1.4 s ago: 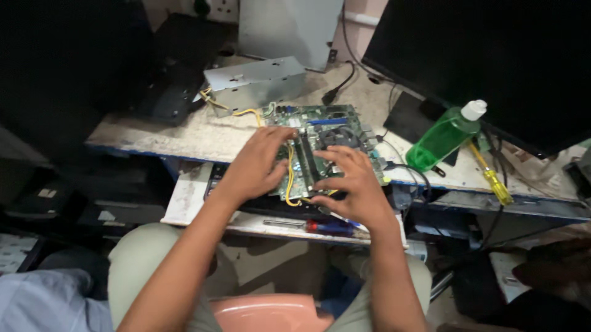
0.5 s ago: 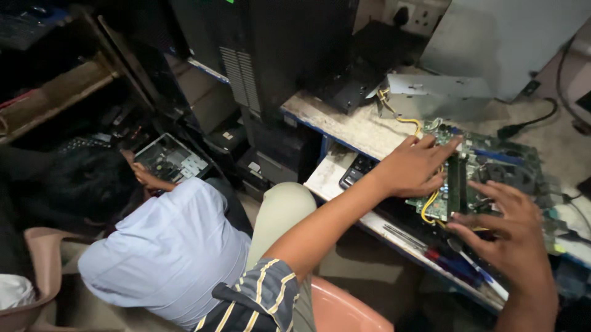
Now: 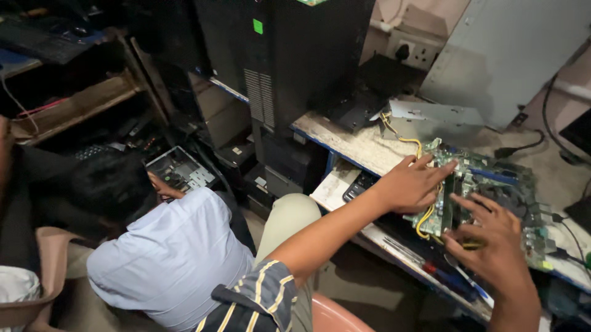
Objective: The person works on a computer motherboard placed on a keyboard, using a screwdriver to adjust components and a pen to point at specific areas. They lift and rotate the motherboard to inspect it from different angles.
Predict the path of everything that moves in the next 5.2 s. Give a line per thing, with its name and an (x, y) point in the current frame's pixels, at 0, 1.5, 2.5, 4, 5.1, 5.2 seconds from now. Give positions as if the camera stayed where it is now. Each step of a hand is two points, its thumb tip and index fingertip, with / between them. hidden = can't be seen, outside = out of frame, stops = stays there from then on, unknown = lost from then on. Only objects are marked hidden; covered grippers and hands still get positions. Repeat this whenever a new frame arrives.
left hand: (434, 193)/(452, 158) (277, 161)/(269, 165) (433, 190)/(449, 154) (434, 191)/(448, 163) (434, 189)/(456, 165) (434, 183)/(450, 155)
right hand: (444, 244)/(451, 240) (440, 241)/(450, 234) (448, 233)/(446, 226) (425, 241)/(445, 228) (453, 220)/(466, 205) (461, 222)/(473, 210)

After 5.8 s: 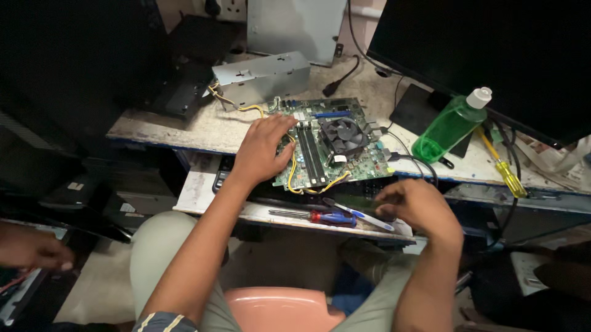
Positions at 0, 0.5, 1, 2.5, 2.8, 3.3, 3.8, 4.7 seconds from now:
green RAM stick: (343, 179) (361, 199) (359, 196) (359, 196) (359, 196) (359, 196) hidden hidden
white and blue toothbrush: (360, 215) (360, 215) (360, 215) (360, 215) (360, 215) (360, 215) (349, 202) (327, 158)
left hand: (293, 145)/(293, 120) (292, 146)/(291, 122) (293, 145)/(293, 124) (289, 144)/(286, 123) (289, 145)/(287, 123) (289, 144)/(285, 127) (288, 149)/(277, 132) (285, 148)/(271, 141)
right hand: (381, 215)/(380, 202) (377, 205)/(377, 192) (354, 187)/(359, 177) (356, 144)/(363, 131) (372, 155)/(376, 150) (362, 205)/(360, 201) (358, 213)/(361, 201) (337, 172)/(336, 161)

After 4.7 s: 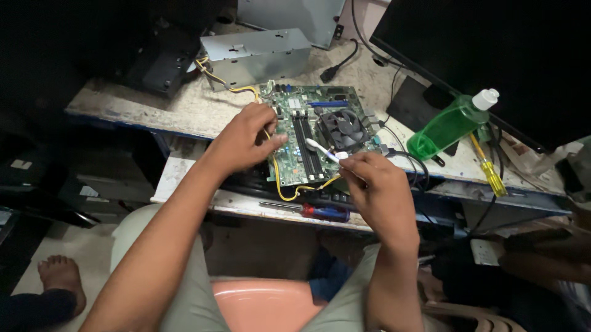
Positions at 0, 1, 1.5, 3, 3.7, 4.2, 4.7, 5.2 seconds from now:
white and blue toothbrush: (336, 159) (326, 161) (324, 153) (320, 163) (322, 165) (323, 164) (336, 157) (344, 150)
left hand: (283, 139)/(268, 130) (279, 149)/(279, 134) stops
right hand: (343, 173)/(342, 161) (332, 178)/(329, 166) (330, 171)/(330, 162) (323, 181)/(321, 173) (323, 184)/(323, 173) (327, 181)/(327, 170) (340, 165)/(341, 154) (352, 156)/(353, 143)

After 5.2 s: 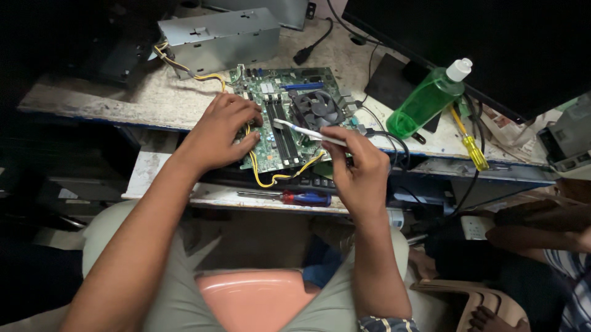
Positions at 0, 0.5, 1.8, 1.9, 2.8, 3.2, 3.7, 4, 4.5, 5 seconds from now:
white and blue toothbrush: (315, 135) (314, 138) (244, 79) (247, 78) (258, 77) (256, 83) (260, 86) (259, 82) (268, 83) (260, 79)
left hand: (256, 139)/(256, 123) (256, 138)/(256, 122) (271, 118)/(260, 119) (272, 118)/(259, 120) (276, 119)/(263, 119) stops
right hand: (327, 141)/(327, 127) (325, 147)/(327, 133) (343, 140)/(367, 124) (343, 139)/(367, 123) (330, 141)/(351, 125) (328, 141)/(349, 125) (328, 141)/(346, 125) (327, 140)/(343, 125) (331, 140)/(342, 129) (325, 141)/(337, 131)

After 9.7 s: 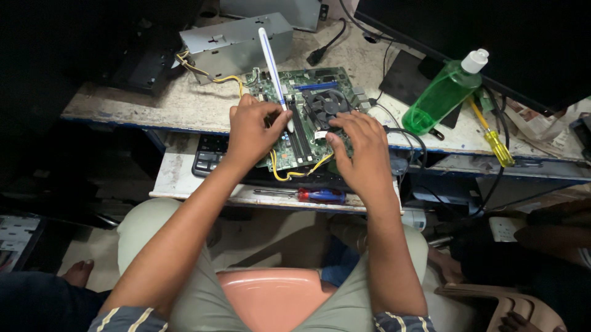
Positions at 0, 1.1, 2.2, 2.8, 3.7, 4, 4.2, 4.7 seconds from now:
white and blue toothbrush: (275, 77) (281, 78) (290, 71) (334, 142) (328, 117) (329, 118) (328, 115) (353, 98)
left hand: (291, 116)/(284, 118) (296, 114)/(288, 116) (284, 116)/(282, 117) (278, 116)/(278, 109) (267, 109)/(257, 109) (270, 112)/(259, 112) (269, 112)/(260, 112) (265, 106)/(259, 104)
right hand: (331, 138)/(334, 124) (328, 139)/(333, 125) (332, 130)/(341, 99) (350, 130)/(342, 134) (337, 130)/(332, 120) (328, 135)/(326, 124) (330, 132)/(328, 124) (360, 123)/(356, 112)

